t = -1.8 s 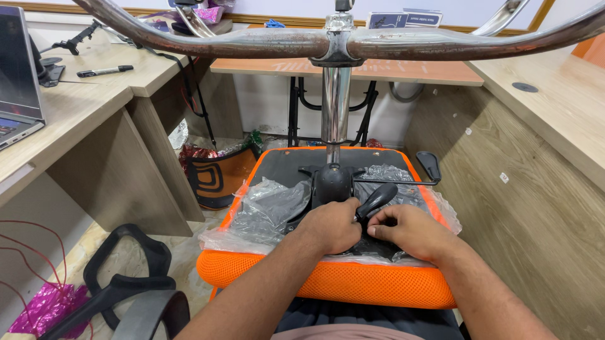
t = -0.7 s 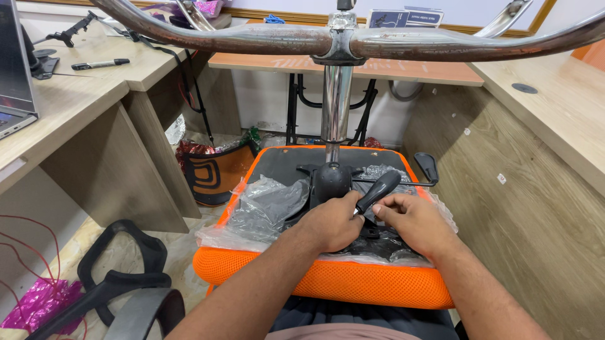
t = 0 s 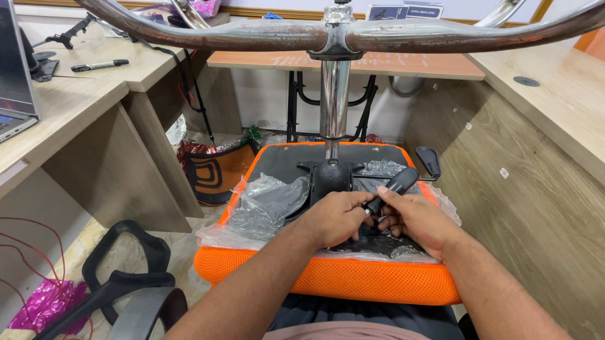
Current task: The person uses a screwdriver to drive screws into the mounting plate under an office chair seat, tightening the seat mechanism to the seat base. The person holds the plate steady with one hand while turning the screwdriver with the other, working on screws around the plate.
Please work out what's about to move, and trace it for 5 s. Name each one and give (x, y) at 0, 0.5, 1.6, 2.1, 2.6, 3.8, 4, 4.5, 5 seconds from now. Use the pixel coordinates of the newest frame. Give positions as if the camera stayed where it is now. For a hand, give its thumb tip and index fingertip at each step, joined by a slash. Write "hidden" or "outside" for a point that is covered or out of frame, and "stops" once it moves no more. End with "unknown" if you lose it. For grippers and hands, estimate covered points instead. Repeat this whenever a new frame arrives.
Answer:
black-handled screwdriver: (377, 202) (383, 206) (388, 200) (376, 176) (332, 160) (317, 167) (311, 164) (302, 167) (311, 166)
left hand: (362, 212)/(378, 204) (368, 216)/(377, 205) (306, 209)/(296, 206) (310, 218)/(300, 209) (310, 211)/(299, 202) (299, 231)/(300, 229) (298, 230)/(298, 228) (303, 227)/(297, 224) (302, 225)/(298, 224)
right hand: (382, 189)/(379, 212) (390, 194)/(372, 206) (394, 189)/(383, 204) (378, 162)/(364, 164) (325, 143)/(326, 161) (302, 160)/(324, 167) (295, 161)/(316, 166) (293, 162)/(308, 158) (299, 157)/(319, 160)

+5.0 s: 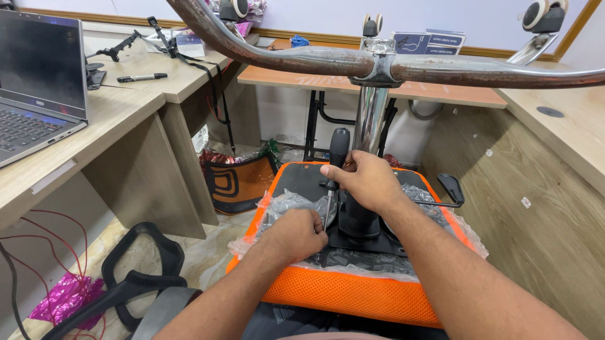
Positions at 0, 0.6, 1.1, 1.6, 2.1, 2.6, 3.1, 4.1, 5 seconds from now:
left hand: (320, 237)/(316, 235) (324, 231)/(316, 229) (321, 228)/(314, 230) (326, 241)/(315, 235) (325, 243)/(314, 240) (326, 245)/(312, 240) (326, 242)/(309, 239) (334, 237)/(319, 239) (333, 240)/(326, 237)
right hand: (323, 170)/(341, 175) (315, 169)/(329, 168) (317, 171)/(336, 170) (319, 176)/(332, 174) (318, 173)/(324, 158) (329, 150)/(329, 140) (319, 157)/(326, 147) (320, 171)/(320, 154) (334, 173)/(332, 163)

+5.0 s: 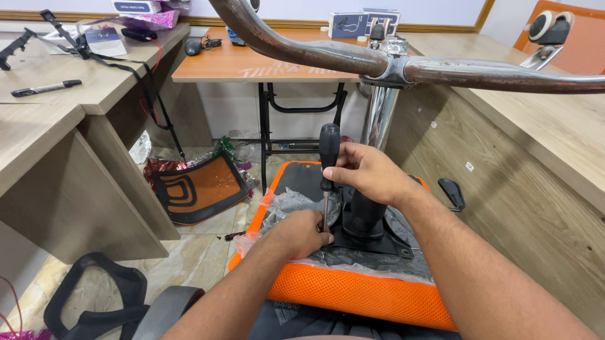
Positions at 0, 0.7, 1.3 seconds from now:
right hand: (327, 173)/(323, 161) (329, 173)/(327, 161) (326, 174)/(336, 162)

